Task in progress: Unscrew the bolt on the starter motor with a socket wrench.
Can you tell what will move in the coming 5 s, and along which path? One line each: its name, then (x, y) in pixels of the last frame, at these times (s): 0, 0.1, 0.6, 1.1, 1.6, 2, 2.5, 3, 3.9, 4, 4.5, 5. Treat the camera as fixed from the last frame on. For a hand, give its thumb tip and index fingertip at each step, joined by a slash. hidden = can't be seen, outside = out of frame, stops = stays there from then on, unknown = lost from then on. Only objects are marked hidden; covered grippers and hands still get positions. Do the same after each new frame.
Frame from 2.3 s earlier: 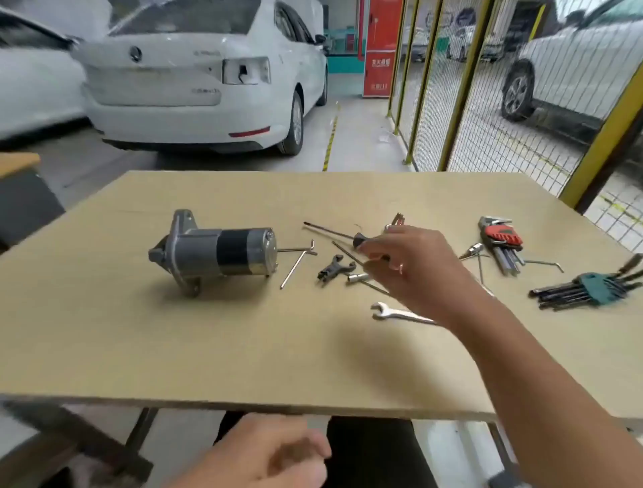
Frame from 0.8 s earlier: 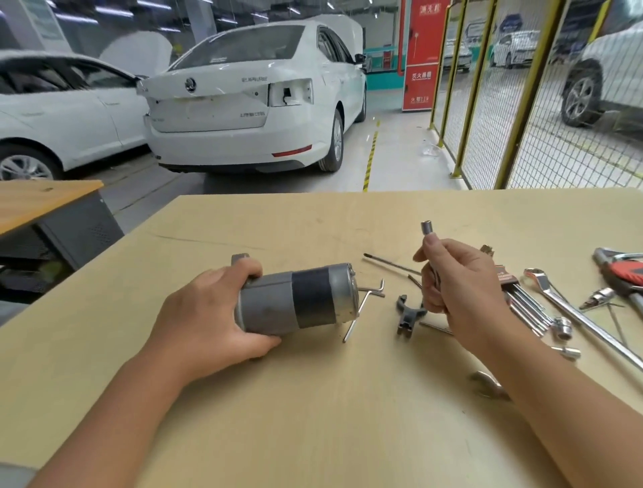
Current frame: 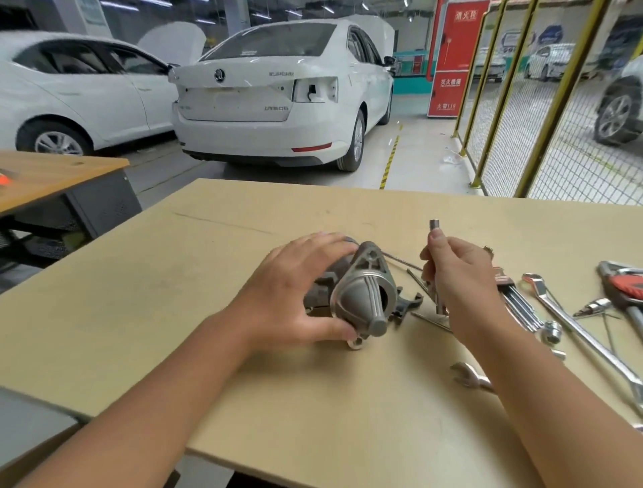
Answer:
grey and black starter motor: (352, 287) (360, 284) (353, 280) (353, 279) (337, 293) (292, 286) (307, 277) (322, 267) (318, 265) (318, 265) (316, 262) (316, 260)
silver socket wrench: (438, 267) (439, 260) (413, 286) (422, 261) (444, 256) (465, 253) (412, 275) (400, 273) (401, 312) (399, 304) (398, 300) (397, 306)
left hand: (356, 343)/(355, 252) (362, 330)/(361, 252) (320, 245)/(309, 244) (331, 259)/(324, 259) (320, 270)/(326, 223) (305, 271)/(334, 240) (353, 252)/(340, 234) (360, 275)/(365, 238) (363, 309)/(373, 280) (363, 303)/(373, 281) (362, 295)/(370, 286) (361, 293)/(369, 284)
right hand: (435, 226)/(420, 256) (438, 228)/(425, 257) (399, 297)/(399, 289) (403, 260)/(420, 278) (411, 237)/(408, 267) (455, 212)/(462, 265) (412, 241)/(406, 264) (402, 276)/(401, 278) (401, 307)/(408, 317) (404, 298)/(415, 316) (406, 298)/(404, 314) (404, 306)/(412, 323)

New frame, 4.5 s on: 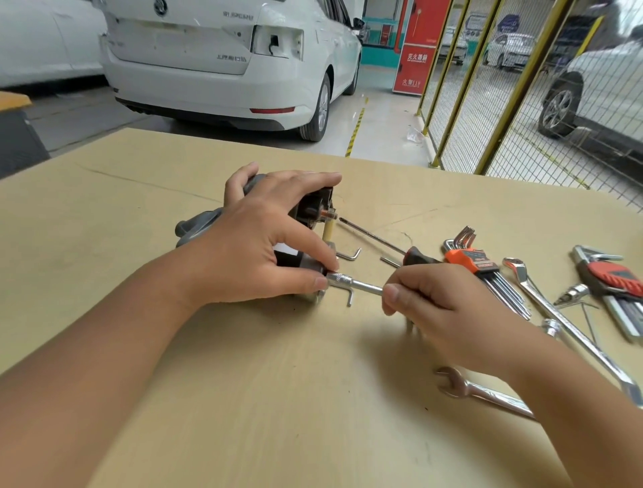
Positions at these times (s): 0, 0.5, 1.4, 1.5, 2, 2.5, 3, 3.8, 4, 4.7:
grey and black starter motor: (273, 239) (273, 237) (273, 240) (272, 241) (271, 238) (260, 237) (260, 237) (260, 237) (268, 249) (264, 242)
silver socket wrench: (377, 291) (374, 297) (371, 297) (371, 298) (370, 297) (382, 299) (396, 307) (383, 301) (380, 300) (375, 297)
left hand: (334, 285)/(344, 273) (332, 283)/(342, 271) (328, 297)/(343, 270) (330, 296)/(343, 273) (345, 297)/(344, 290) (359, 296)/(350, 290) (325, 317)/(348, 316) (387, 293)/(371, 303) (285, 186)/(270, 183) (232, 203)/(249, 205)
right hand: (387, 289)/(384, 307) (383, 298)/(392, 318) (377, 303)/(388, 317) (376, 297)/(389, 315) (367, 301)/(380, 316) (391, 293)/(406, 315) (398, 298)/(424, 323) (395, 303)/(413, 328) (391, 311)/(405, 315) (362, 298)/(377, 305)

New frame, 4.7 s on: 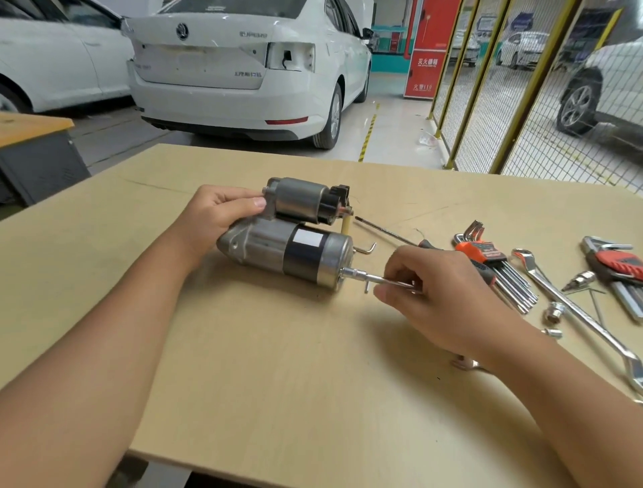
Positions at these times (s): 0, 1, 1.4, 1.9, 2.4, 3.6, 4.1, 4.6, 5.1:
grey and black starter motor: (289, 237) (298, 243) (305, 245) (303, 246) (315, 250) stops
silver socket wrench: (390, 282) (380, 278) (387, 282) (388, 283) (404, 286) (403, 286) hidden hidden hidden
left hand: (262, 204)/(275, 206) (259, 199)/(267, 204) (271, 200)/(278, 206) (269, 200)/(275, 207) (274, 200)/(281, 210) (277, 199)/(283, 209) stops
right hand: (378, 283)/(392, 289) (379, 277)/(395, 295) (385, 283)/(399, 300) (388, 284)/(393, 295) (406, 295)/(420, 305) (395, 296)/(408, 298) (394, 289)/(391, 286) (384, 275)/(399, 294) (386, 274)/(395, 293)

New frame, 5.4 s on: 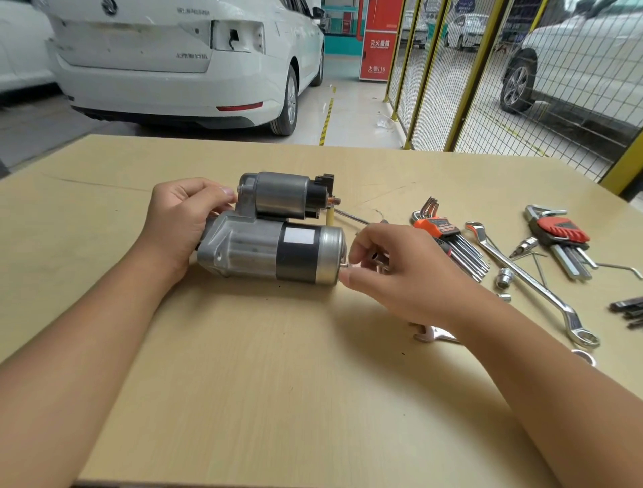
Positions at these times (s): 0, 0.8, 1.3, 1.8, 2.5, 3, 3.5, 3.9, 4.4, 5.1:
grey and black starter motor: (274, 238) (273, 239) (273, 239) (272, 238) (293, 242) stops
long thin steel bolt: (346, 265) (345, 264) (344, 264) hidden hidden hidden (365, 265) hidden hidden hidden
left hand: (229, 190)/(236, 199) (230, 191)/(238, 200) (231, 191)/(240, 199) (231, 192)/(238, 200) (248, 200)/(252, 209) (216, 187)/(229, 189) (249, 205)/(259, 217) (252, 200)/(253, 235) (249, 198)/(256, 221) (251, 200)/(257, 219)
right hand: (343, 267)/(353, 266) (342, 260)/(354, 277) (337, 264)/(353, 270) (342, 262)/(354, 279) (363, 250)/(374, 281) (357, 268)/(375, 272) (362, 255)/(378, 279) (364, 259)/(376, 275) (363, 258)/(379, 273) (361, 259)/(375, 277)

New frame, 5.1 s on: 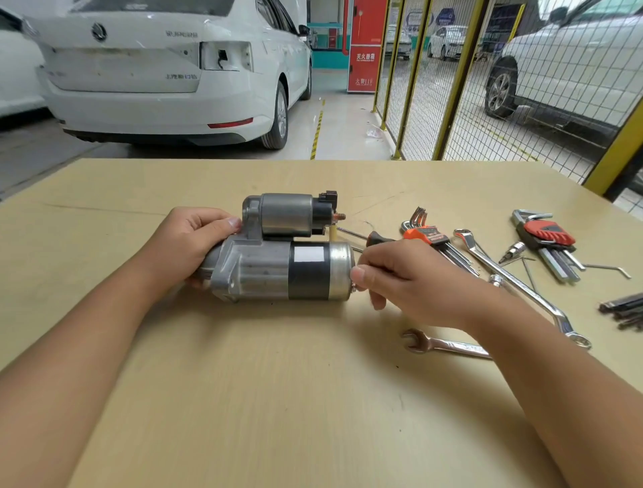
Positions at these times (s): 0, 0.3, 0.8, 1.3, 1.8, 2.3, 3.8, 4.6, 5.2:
right hand: (351, 273)/(366, 290) (353, 269)/(370, 292) (354, 291)/(369, 280) (355, 273)/(370, 292) (353, 274)/(369, 286) (357, 285)/(373, 286) (357, 284)/(365, 283) (355, 283)/(366, 283) (353, 270)/(367, 296)

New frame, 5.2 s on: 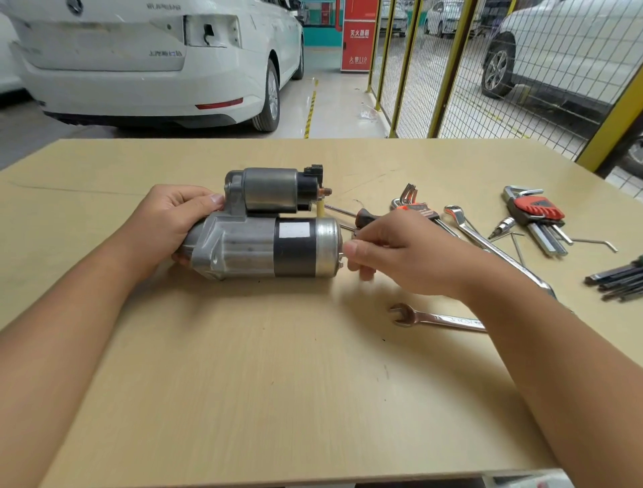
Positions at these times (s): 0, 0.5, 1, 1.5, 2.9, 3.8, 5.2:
silver socket wrench: (382, 241) (384, 241) (385, 240) (386, 239) hidden hidden (395, 235)
left hand: (222, 189)/(230, 209) (221, 191)/(230, 216) (225, 198)/(229, 227) (221, 201)/(223, 231) (234, 203)/(220, 231) stops
right hand: (341, 246)/(356, 272) (345, 267)/(361, 261) (348, 244)/(363, 265) (345, 262)/(362, 255) (346, 258)/(359, 254) (347, 262)/(366, 268) (356, 261)/(372, 252)

